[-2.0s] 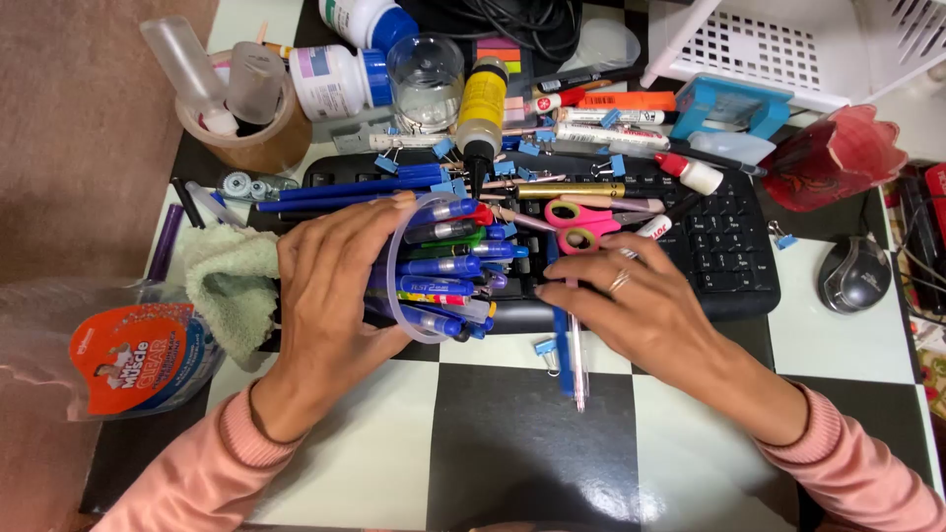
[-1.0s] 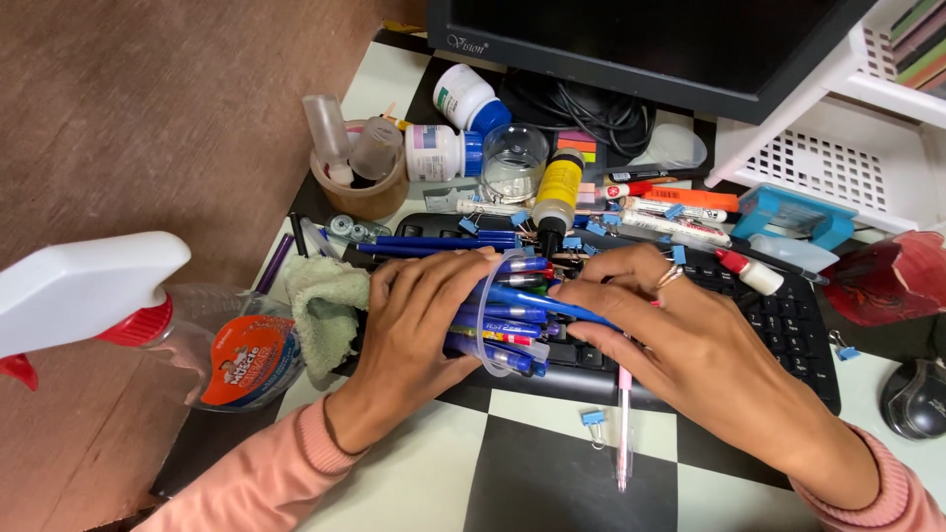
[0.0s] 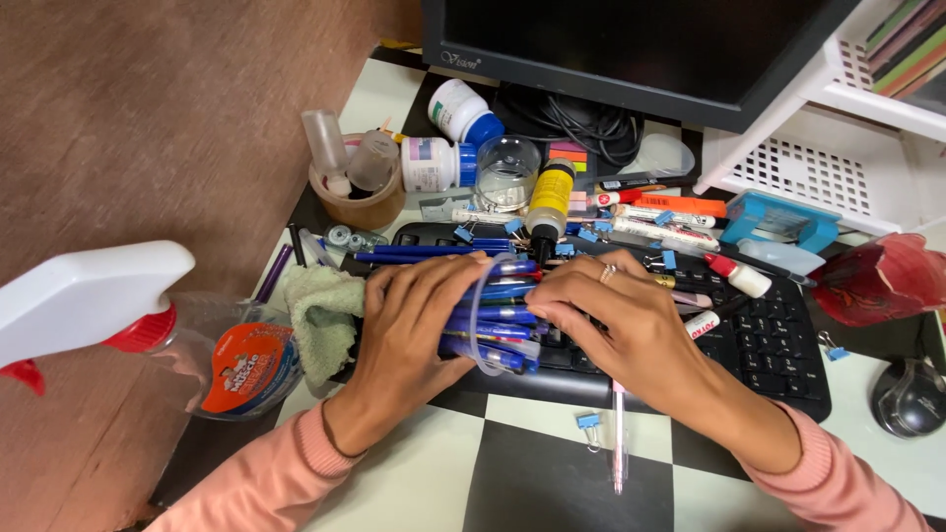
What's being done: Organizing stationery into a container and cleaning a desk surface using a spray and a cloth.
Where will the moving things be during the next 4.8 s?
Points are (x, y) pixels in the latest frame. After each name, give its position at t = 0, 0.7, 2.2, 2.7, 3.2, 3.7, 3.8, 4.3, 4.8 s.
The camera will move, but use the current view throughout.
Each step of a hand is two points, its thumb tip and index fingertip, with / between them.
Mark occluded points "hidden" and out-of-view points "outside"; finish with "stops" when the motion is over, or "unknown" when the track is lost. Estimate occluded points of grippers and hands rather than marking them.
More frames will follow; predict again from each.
clear plastic pen cup: (470, 313) (477, 299) (426, 278) (449, 284) (438, 271) (368, 240) (371, 242) (396, 254) (418, 265)
pink makeup brush: (581, 289) (581, 289) (579, 284) (618, 241) (612, 268) (541, 295) (541, 295) (531, 296) (518, 297)
left hand: (479, 358)/(479, 263) (491, 349)/(463, 244) (475, 322)/(407, 216) (482, 325)/(430, 225) (470, 316)/(406, 213) (432, 270)/(331, 181) (435, 272)/(336, 184) (455, 296)/(370, 196) (469, 303)/(389, 206)
right hand: (542, 315)/(538, 299) (618, 419)/(629, 376) (588, 306)/(589, 283) (640, 270)/(625, 268) (644, 281)/(638, 258) (561, 308)/(559, 284) (566, 306)/(563, 282) (501, 295)/(507, 276) (513, 298)/(510, 288)

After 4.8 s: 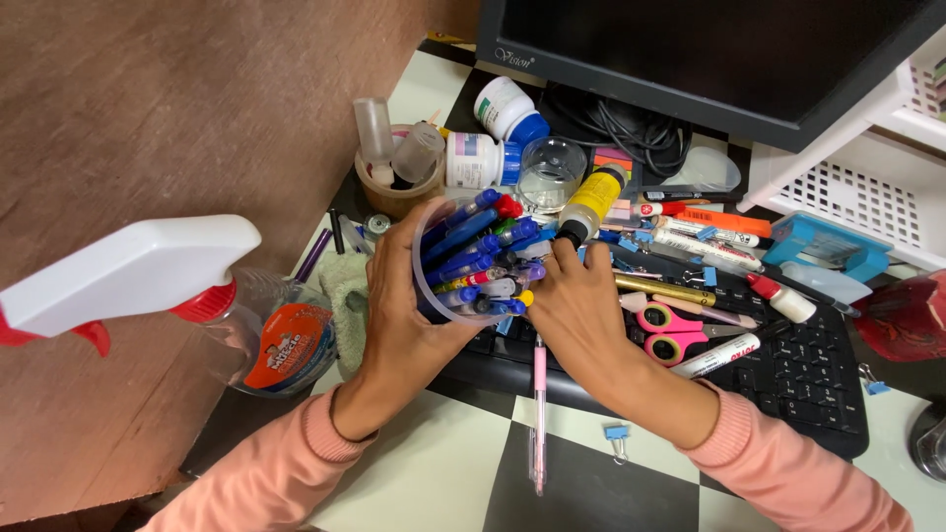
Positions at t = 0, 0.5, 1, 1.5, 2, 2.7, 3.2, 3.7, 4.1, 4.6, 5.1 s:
clear plastic pen cup: (461, 265) (468, 269) (463, 281) (470, 284) (472, 286) (445, 262) (456, 266) (465, 278) (469, 285) (476, 292) (463, 276)
black pen: hidden hidden (640, 196) (526, 276) (492, 287) hidden hidden hidden hidden hidden hidden
slim blue pen: hidden hidden hidden hidden hidden hidden (536, 251) (622, 215) (556, 250) (498, 262) hidden
left hand: (508, 306)/(439, 203) (506, 319)/(448, 211) (497, 326)/(465, 219) (500, 330)/(472, 224) (488, 334)/(473, 228) (479, 307)/(416, 204) (483, 315)/(435, 211) (476, 327)/(458, 218) (476, 335)/(469, 231) (481, 339)/(478, 237) (473, 321)/(453, 220)
right hand: (545, 304)/(542, 293) (556, 266)/(567, 247) (778, 204)/(773, 184) (578, 292)/(577, 257) (526, 302)/(516, 272) (536, 288)/(534, 269) (550, 276)/(553, 251) (756, 217)/(756, 183) (618, 270)/(614, 237) (543, 282)/(519, 247) (551, 280)/(549, 258)

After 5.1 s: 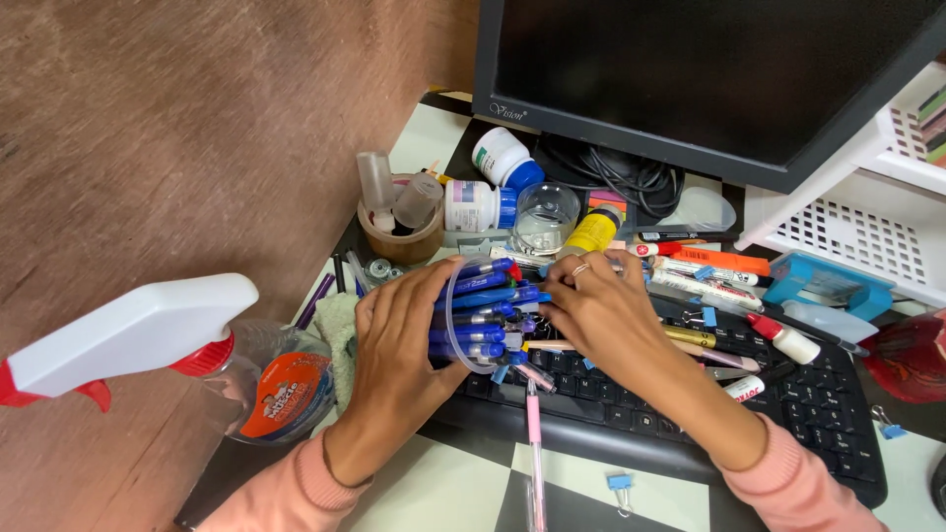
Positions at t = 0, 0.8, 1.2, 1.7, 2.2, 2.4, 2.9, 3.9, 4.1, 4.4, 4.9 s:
clear plastic pen cup: (461, 313) (455, 309) (456, 312) (467, 322) (466, 324) (473, 326) (465, 321) (474, 336) (463, 329) stops
pair of blue pens: hidden hidden (632, 247) (507, 299) (528, 283) (509, 305) (487, 311) (527, 303) (509, 312) (489, 319) hidden
left hand: (472, 357)/(450, 261) (468, 356)/(443, 257) (469, 356)/(451, 258) (480, 373)/(469, 269) (483, 372)/(464, 270) (483, 377)/(472, 276) (470, 372)/(462, 271) (491, 381)/(478, 283) (494, 373)/(464, 272) (482, 372)/(464, 275) (481, 374)/(461, 279)
right hand: (548, 315)/(546, 294) (554, 302)/(556, 286) (713, 250)/(707, 223) (555, 300)/(545, 283) (561, 285)/(569, 257) (527, 308)/(531, 288) (525, 321)/(516, 299) (582, 305)/(569, 288) (565, 325)/(550, 314) (530, 338)/(515, 317) (485, 419)/(484, 274)

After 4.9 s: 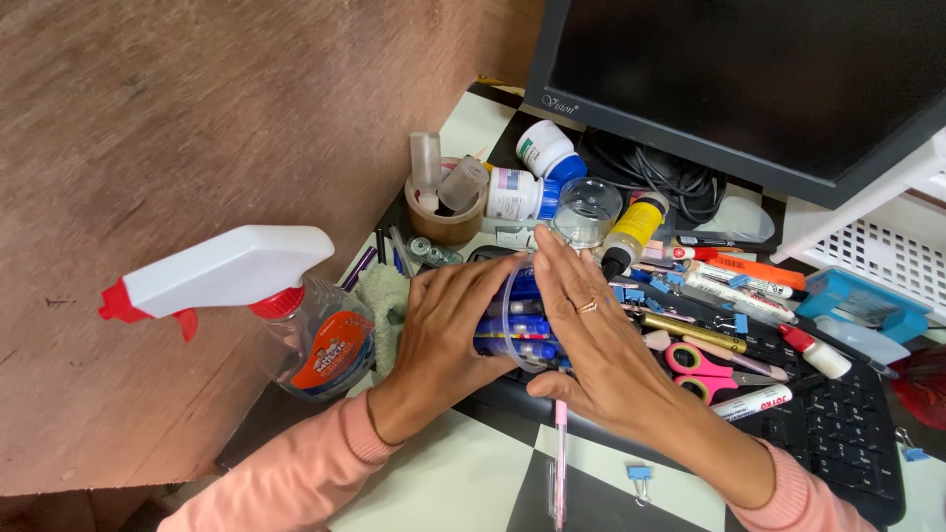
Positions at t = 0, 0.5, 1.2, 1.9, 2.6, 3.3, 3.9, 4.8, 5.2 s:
clear plastic pen cup: (506, 313) (516, 323) (481, 344) (474, 386) (462, 373) (467, 369) (486, 347) (666, 364) (719, 356)
translucent gray pen: hidden hidden hidden hidden hidden hidden (574, 191) (729, 350) (764, 341)
left hand: (517, 354)/(511, 258) (526, 360)/(522, 268) (513, 411)/(467, 275) (471, 435)/(468, 333) (484, 416)/(455, 314) (487, 414)/(456, 310) (513, 400)/(484, 282) (652, 412)/(696, 302) (708, 415)/(743, 291)
right hand: (529, 392)/(538, 253) (541, 352)/(542, 236) (547, 252)/(523, 258) (454, 270)/(443, 261) (417, 270)/(433, 264) (412, 271)/(431, 268) (599, 226)/(605, 244) (761, 391)/(730, 351) (878, 310)/(823, 257)

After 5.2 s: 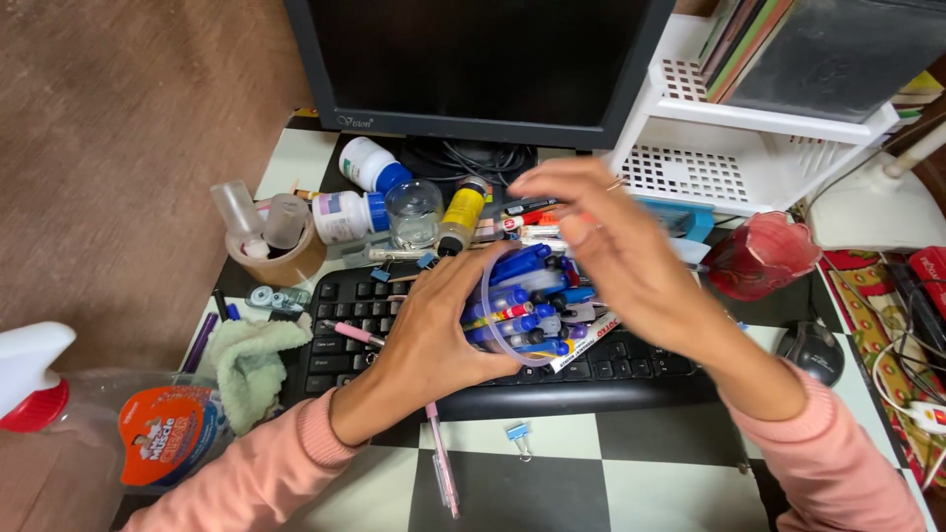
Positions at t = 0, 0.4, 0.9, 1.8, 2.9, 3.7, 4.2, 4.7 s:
clear plastic pen cup: (510, 304) (522, 291) (511, 264) (423, 204) (262, 108) (240, 96) (246, 120) (257, 123)
left hand: (520, 359)/(508, 242) (534, 342)/(513, 230) (524, 318)/(495, 211) (416, 288)/(378, 213) (282, 152)/(251, 113) (260, 150)/(239, 117) (268, 149)/(253, 126) (286, 165)/(268, 138)
right hand: (555, 230)/(518, 198) (541, 237)/(502, 206) (517, 312)/(510, 196) (431, 252)/(454, 135) (257, 120)/(282, 61) (243, 113)/(262, 59) (258, 133)/(266, 75) (268, 144)/(272, 68)

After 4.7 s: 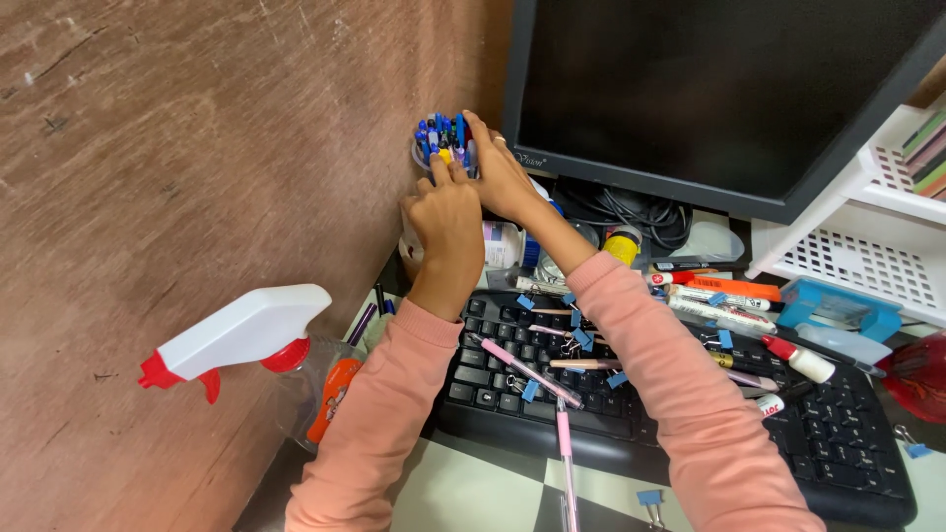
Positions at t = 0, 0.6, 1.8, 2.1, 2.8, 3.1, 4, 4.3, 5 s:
clear plastic pen cup: (445, 151) (449, 161) (442, 177) (442, 177) (442, 177) (442, 177) (442, 177) (442, 177) hidden
light green cloth: (390, 353) (390, 353) (390, 353) (383, 349) (483, 393) (468, 372) (534, 337) (733, 409) outside
spray bottle with white and red trigger: (318, 389) (318, 389) (318, 389) (318, 389) (318, 389) (327, 384) (480, 364) (681, 421) outside
left hand: (457, 190)/(448, 164) (486, 193)/(483, 163) (516, 392)/(530, 353) (445, 376)/(451, 331) (414, 416)/(408, 389) (338, 417)/(276, 397) (494, 402)/(449, 310) (698, 454)/(699, 354) (865, 403)/(892, 363)
right hand: (448, 170)/(469, 107) (485, 194)/(488, 125) (606, 345)/(596, 330) (535, 365)/(523, 350) (493, 383)/(463, 362) (435, 340)/(411, 342) (500, 358)/(514, 286) (706, 436)/(737, 368) outside

